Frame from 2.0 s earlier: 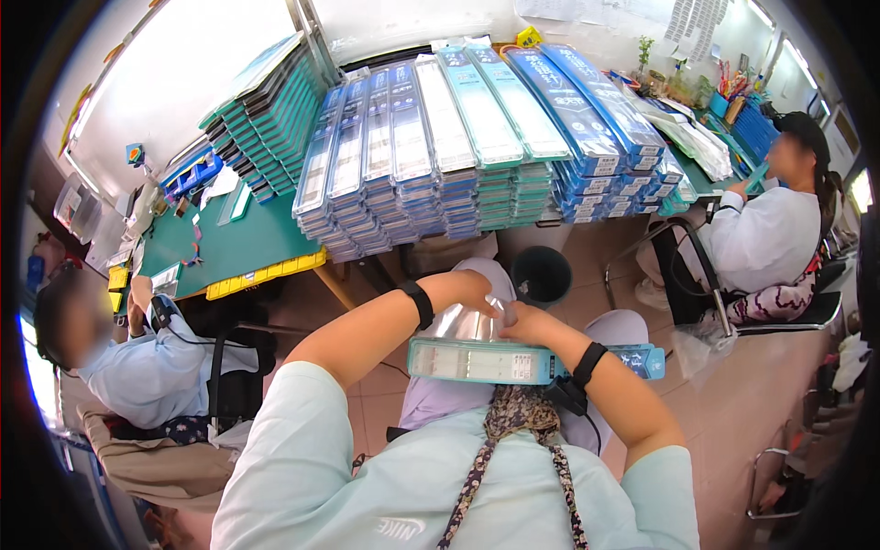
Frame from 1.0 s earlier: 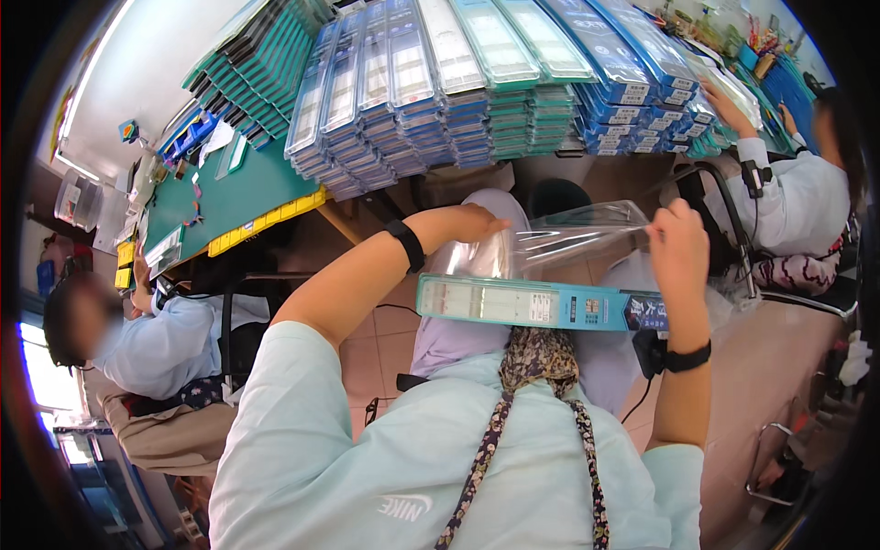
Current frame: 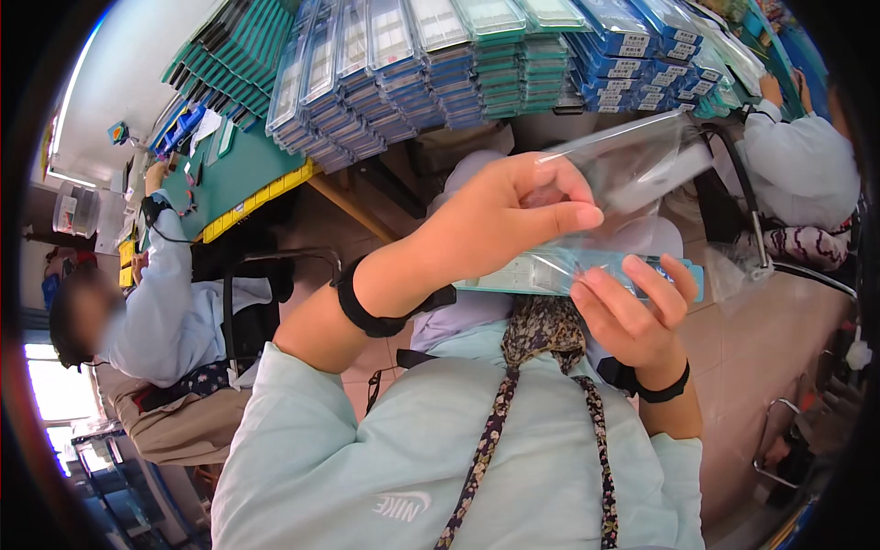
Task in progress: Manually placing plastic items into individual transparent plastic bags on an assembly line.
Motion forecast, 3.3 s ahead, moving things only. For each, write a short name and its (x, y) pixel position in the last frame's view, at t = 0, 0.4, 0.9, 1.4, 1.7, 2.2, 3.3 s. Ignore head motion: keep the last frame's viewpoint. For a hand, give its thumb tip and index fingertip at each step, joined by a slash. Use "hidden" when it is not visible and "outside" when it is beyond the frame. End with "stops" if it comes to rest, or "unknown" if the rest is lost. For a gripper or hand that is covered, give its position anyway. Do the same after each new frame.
transparent plastic bag: (619, 179) (589, 150) (584, 220) (565, 208) (633, 308) (597, 178) (462, 166)
left hand: (587, 227)/(585, 209) (557, 190)/(548, 188) (474, 172)/(469, 202) (575, 287)/(593, 234) (593, 293)/(623, 269) (558, 186)/(574, 194) (423, 127)/(434, 128)
right hand: (590, 287)/(586, 295) (576, 327)/(579, 277) (741, 298)/(746, 232) (611, 259)/(597, 212) (595, 278)/(597, 259) (608, 258)/(619, 254) (575, 296)/(581, 251)

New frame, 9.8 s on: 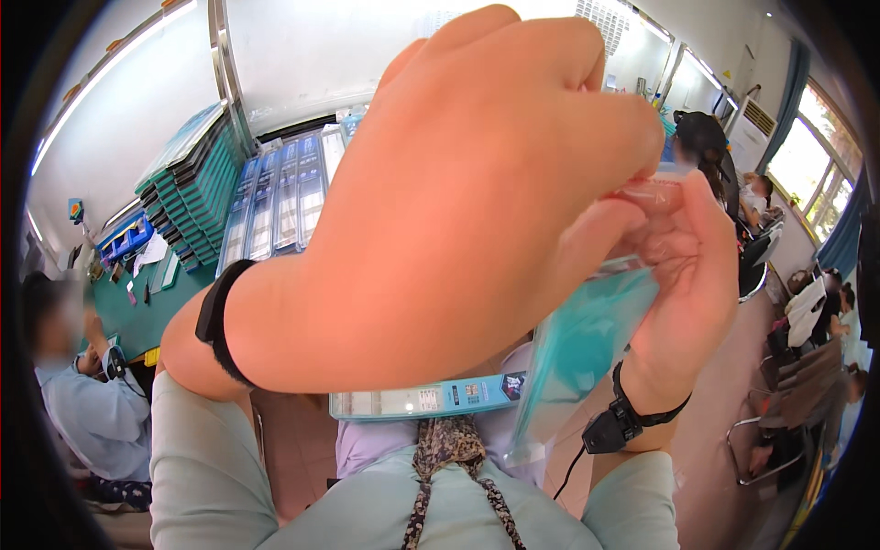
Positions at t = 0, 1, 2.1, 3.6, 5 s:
long teal plastic case with clear lid: (577, 351) (524, 336) (540, 367) (518, 390) (533, 353)
transparent plastic bag: (584, 337) (542, 348) (540, 367) (540, 376) (538, 347)
left hand: (600, 195)/(594, 148) (592, 155)/(591, 149) (596, 304)/(548, 230) (493, 368)/(527, 368) (521, 379)/(513, 263)
right hand: (700, 187)/(628, 171) (642, 346)/(632, 301) (630, 239)/(605, 201) (603, 345)/(638, 348) (683, 349)/(630, 292)

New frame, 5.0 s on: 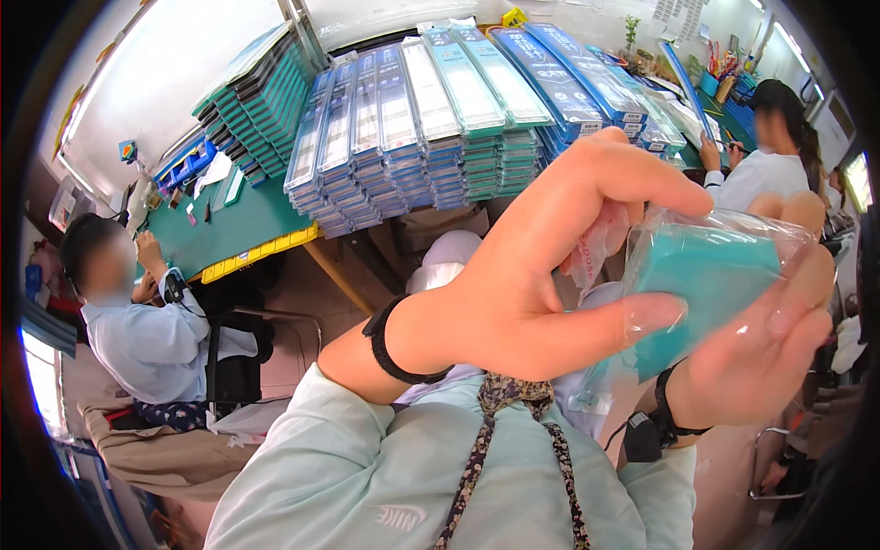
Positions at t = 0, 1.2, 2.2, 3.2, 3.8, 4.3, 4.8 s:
long teal plastic case with clear lid: (674, 296) (648, 324) (610, 372) (636, 339) (645, 301) (646, 291) (650, 302)
transparent plastic bag: (681, 289) (658, 305) (634, 358) (636, 339) (645, 301) (646, 290) (650, 302)
left hand: (650, 325)/(678, 176) (587, 416)/(617, 142) (667, 324)/(678, 312) (559, 374)/(591, 395) (586, 323)/(599, 336) (579, 268)/(589, 294) (606, 323)/(631, 269)
right hand: (814, 331)/(773, 249) (745, 284)/(723, 183) (737, 320)/(746, 269) (731, 412)/(718, 338) (729, 318)/(700, 283) (733, 284)/(705, 262) (727, 283)/(700, 268)

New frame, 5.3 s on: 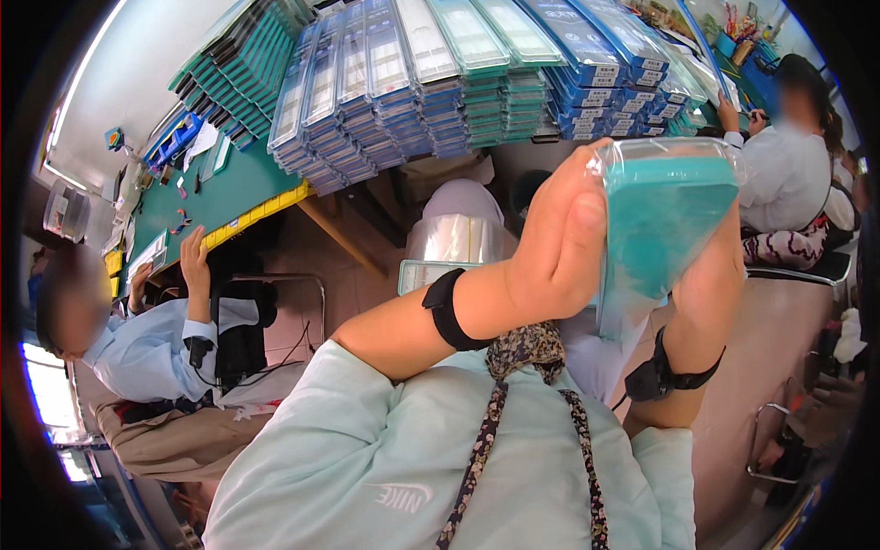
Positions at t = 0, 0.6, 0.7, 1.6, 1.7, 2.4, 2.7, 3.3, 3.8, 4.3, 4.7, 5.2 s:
long teal plastic case with clear lid: (649, 234) (645, 231) (645, 242) (736, 91) (740, 82) (516, 32) (497, 8) (466, 7) (481, 30) stops
transparent plastic bag: (649, 234) (645, 231) (645, 242) (736, 91) (740, 82) (516, 32) (497, 8) (466, 7) (481, 30) stops
long teal plastic case with clear lid: (429, 276) (429, 276) (429, 276) (429, 276) (429, 276) (429, 276) (429, 276) (533, 274) (544, 280) (551, 284) stops
left hand: (595, 198)/(640, 168) (582, 179)/(627, 186) (585, 216)/(617, 197) (430, 105)/(424, 173) (374, 73)/(382, 143) (552, 155)/(587, 113) (527, 94)/(539, 58) (502, 60)/(485, 40) (509, 79)/(470, 73) (451, 195)/(421, 211) (459, 198)/(436, 212) (455, 209)/(448, 210)
right hand: (718, 183)/(675, 162) (615, 296)/(623, 257) (611, 304)/(622, 267) unknown

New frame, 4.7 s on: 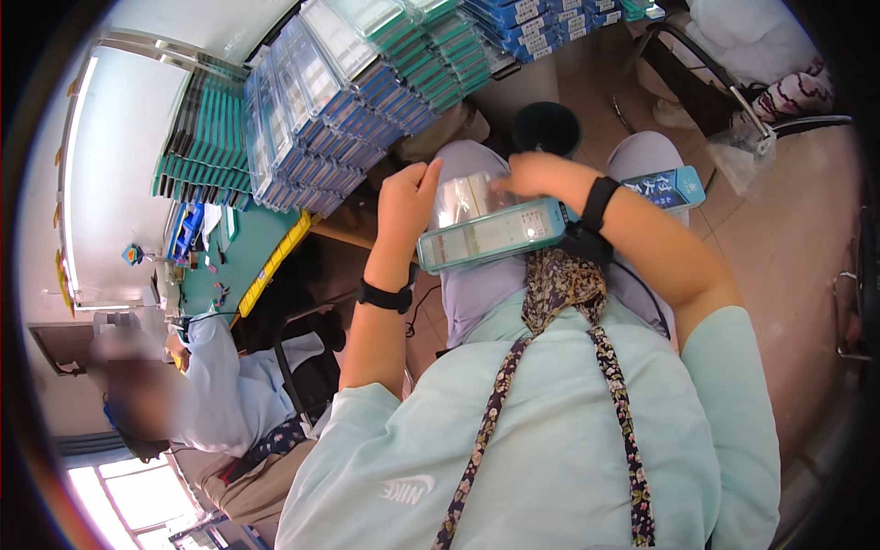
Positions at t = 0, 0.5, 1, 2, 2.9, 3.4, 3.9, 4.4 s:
transparent plastic bag: (470, 201) (470, 196) (490, 176) (535, 161) (503, 177) (611, 166) (595, 119) (561, 127)
left hand: (440, 165)/(426, 188) (451, 175)/(447, 179) (455, 173)/(445, 184) (551, 232)/(567, 252) (557, 252)/(557, 237) (518, 228)/(514, 220) (511, 232)/(497, 208) (534, 220)/(496, 165)
right hand: (493, 190)/(512, 174) (500, 199)/(503, 190) (534, 128)/(533, 124) (596, 184)/(623, 188) (617, 249)/(561, 173) (662, 158)/(615, 140) (614, 143)/(616, 139) (562, 187)/(557, 178)

